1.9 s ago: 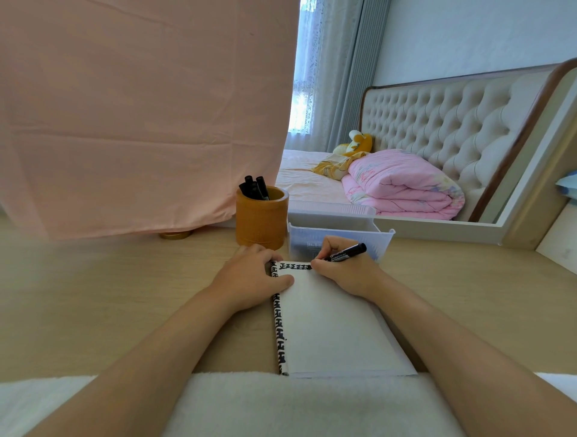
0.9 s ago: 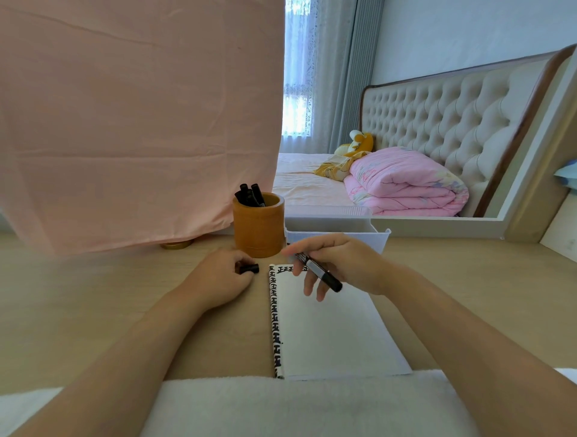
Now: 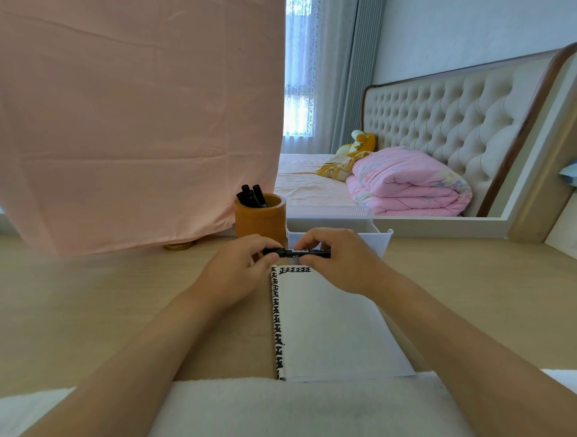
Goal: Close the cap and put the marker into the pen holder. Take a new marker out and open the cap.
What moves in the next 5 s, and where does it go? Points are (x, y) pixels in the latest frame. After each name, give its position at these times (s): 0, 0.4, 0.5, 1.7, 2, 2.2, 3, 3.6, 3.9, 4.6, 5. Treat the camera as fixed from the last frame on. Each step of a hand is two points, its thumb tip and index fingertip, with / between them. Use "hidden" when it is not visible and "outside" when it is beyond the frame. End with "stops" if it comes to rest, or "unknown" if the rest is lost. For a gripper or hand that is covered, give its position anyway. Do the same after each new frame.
black marker: (299, 253) (300, 251) (300, 248) (263, 176) (258, 191) (260, 193) hidden hidden hidden hidden hidden
black marker: hidden hidden hidden hidden hidden hidden hidden (307, 235) (303, 256) (308, 236) (299, 261)
black marker cap: (272, 252) (279, 251) (282, 248) (263, 160) (256, 185) (258, 186) hidden hidden hidden hidden hidden
black marker cap: hidden hidden hidden hidden hidden hidden hidden hidden (328, 257) (299, 232) (287, 261)
left hand: (277, 253)/(286, 246) (283, 250)/(289, 254) (285, 248)/(293, 249) (267, 267)/(265, 260) (268, 266)/(265, 259) (268, 266)/(265, 261) (267, 266)/(265, 260) (275, 246)/(274, 223) (281, 257)/(287, 243) (280, 249)/(282, 225) (289, 263)/(294, 256)
right hand: (299, 254)/(294, 249) (295, 254)/(293, 250) (296, 250)/(294, 249) (260, 176)/(261, 174) (252, 193)/(263, 204) (261, 196)/(262, 205) (319, 233)/(313, 236) (318, 234)/(307, 232) (317, 262)/(304, 250) (310, 236)/(298, 240) (300, 259)/(299, 273)

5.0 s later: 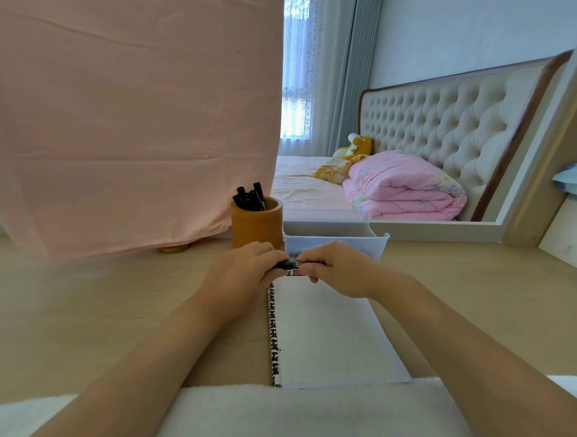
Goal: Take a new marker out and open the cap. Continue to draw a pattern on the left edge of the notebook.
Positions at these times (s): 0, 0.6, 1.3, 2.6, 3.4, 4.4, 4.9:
black marker: (296, 265) (291, 262) (304, 246) (342, 261) (341, 263) (344, 261) (332, 245)
black marker cap: (284, 265) (281, 263) (256, 262) hidden hidden hidden hidden
left hand: (286, 267)/(291, 260) (282, 264)/(285, 257) (263, 260)/(264, 245) (291, 286)/(285, 259) (291, 287)/(285, 260) (290, 288)/(286, 260) (265, 261)/(271, 250)
right hand: (297, 263)/(296, 277) (294, 260)/(288, 271) (313, 244)/(295, 248) (318, 266)/(328, 269) (318, 269)/(328, 272) (319, 270)/(331, 272) (314, 252)/(300, 245)

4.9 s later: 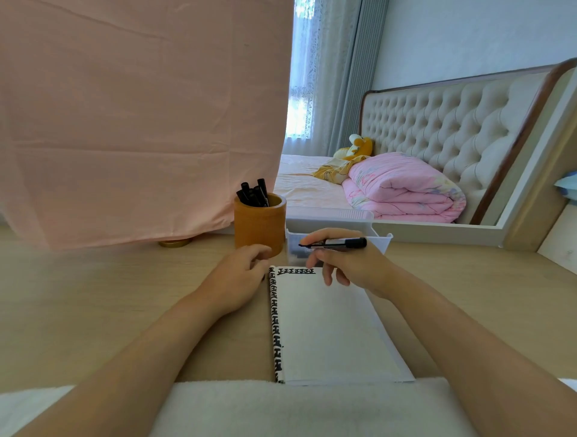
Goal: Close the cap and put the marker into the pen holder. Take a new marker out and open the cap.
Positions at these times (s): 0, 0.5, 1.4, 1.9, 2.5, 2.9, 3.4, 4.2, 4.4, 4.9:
black marker: (335, 243) (319, 268) (302, 254) (298, 247) (303, 233) (272, 166) (269, 198) hidden hidden hidden
black marker cap: hidden (256, 266) (279, 253) (285, 247) (287, 213) (277, 144) (268, 196) hidden hidden hidden
left hand: (268, 257)/(274, 246) (258, 268)/(262, 263) (283, 253)/(291, 250) (285, 247)/(295, 244) (261, 263)/(262, 252) (262, 268)/(263, 260) (257, 261)/(260, 258) (264, 261)/(265, 256) (265, 260)/(266, 256) (276, 243)/(273, 218)
right hand: (318, 250)/(303, 243) (309, 256)/(301, 256) (297, 259)/(295, 247) (296, 247)/(292, 256) (300, 225)/(295, 224) (274, 161)/(272, 157) (270, 195)/(267, 200) (313, 244)/(311, 245) (306, 233)/(305, 236) (313, 233)/(303, 232)

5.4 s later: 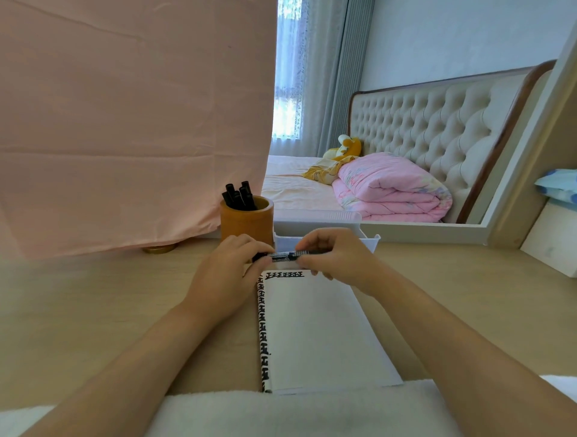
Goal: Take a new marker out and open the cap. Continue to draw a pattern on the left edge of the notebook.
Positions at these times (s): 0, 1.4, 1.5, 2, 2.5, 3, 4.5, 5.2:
black marker: (285, 257) (286, 261) (284, 264) (300, 257) (313, 260) (348, 250) (341, 261) (342, 261)
black marker cap: hidden (274, 261) (273, 264) (245, 267) (245, 275) hidden hidden hidden
left hand: (269, 257)/(275, 249) (273, 260)/(277, 263) (272, 263)/(277, 260) (253, 264)/(257, 255) (262, 263)/(262, 257) (278, 286)/(273, 259) stops
right hand: (299, 260)/(296, 253) (284, 260)/(280, 264) (283, 263)/(281, 273) (301, 256)/(290, 256) (317, 259)/(288, 246) (323, 259)/(322, 260) (315, 268)/(324, 272) (313, 272)/(323, 274)

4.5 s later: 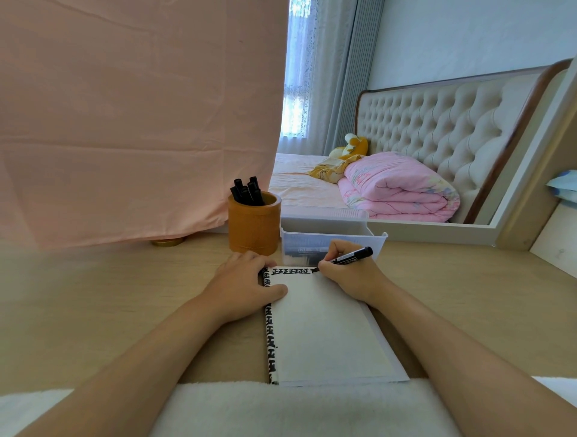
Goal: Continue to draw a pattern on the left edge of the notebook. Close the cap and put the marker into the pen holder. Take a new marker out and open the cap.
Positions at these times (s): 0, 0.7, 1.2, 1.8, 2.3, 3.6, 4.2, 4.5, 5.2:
black marker: (347, 258) (348, 258) (334, 242) (296, 256) (295, 255) (287, 241) (265, 170) (260, 189) hidden
black marker cap: hidden hidden hidden (253, 250) (268, 254) (276, 236) (265, 155) (258, 181) hidden
left hand: (287, 282)/(280, 256) (287, 281)/(280, 256) (262, 256)/(269, 247) (254, 251)/(260, 244) (267, 254)/(277, 246) (254, 255)/(261, 242) (262, 267)/(265, 261) stops
right hand: (321, 264)/(331, 269) (319, 268)/(330, 270) (314, 253)/(302, 246) (299, 265)/(297, 250) (297, 257)/(292, 250) (294, 242)/(286, 248) (262, 172)/(262, 170) (264, 195)/(262, 198) (318, 224)/(306, 227)

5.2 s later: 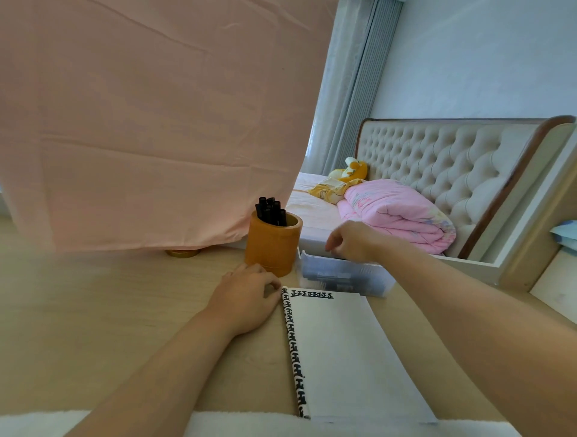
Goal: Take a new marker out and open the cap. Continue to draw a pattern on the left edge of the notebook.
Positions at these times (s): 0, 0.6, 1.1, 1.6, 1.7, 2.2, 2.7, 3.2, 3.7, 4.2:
black marker: hidden hidden hidden (328, 244) (326, 264) (323, 284) (346, 267) (323, 287) (323, 280) (325, 284)
black marker cap: hidden hidden hidden hidden hidden (350, 290) (354, 237) (313, 286) (313, 278) (311, 283)
left hand: (284, 286)/(284, 280) (283, 285)/(283, 282) (284, 286)/(283, 281) (291, 269)/(297, 254) (304, 273)/(309, 255) (300, 277)/(304, 273) (320, 285)/(320, 282) (316, 288)/(319, 279) (311, 276)/(313, 287) (310, 278)/(310, 286)
right hand: (336, 249)/(324, 251) (323, 257)/(318, 258) (317, 258)/(315, 258) (333, 237)/(322, 243) (334, 259)/(320, 255) (338, 300)/(332, 285) (348, 247)/(338, 250) (322, 288)/(324, 301) (320, 279)/(317, 278) (319, 286)/(320, 296)

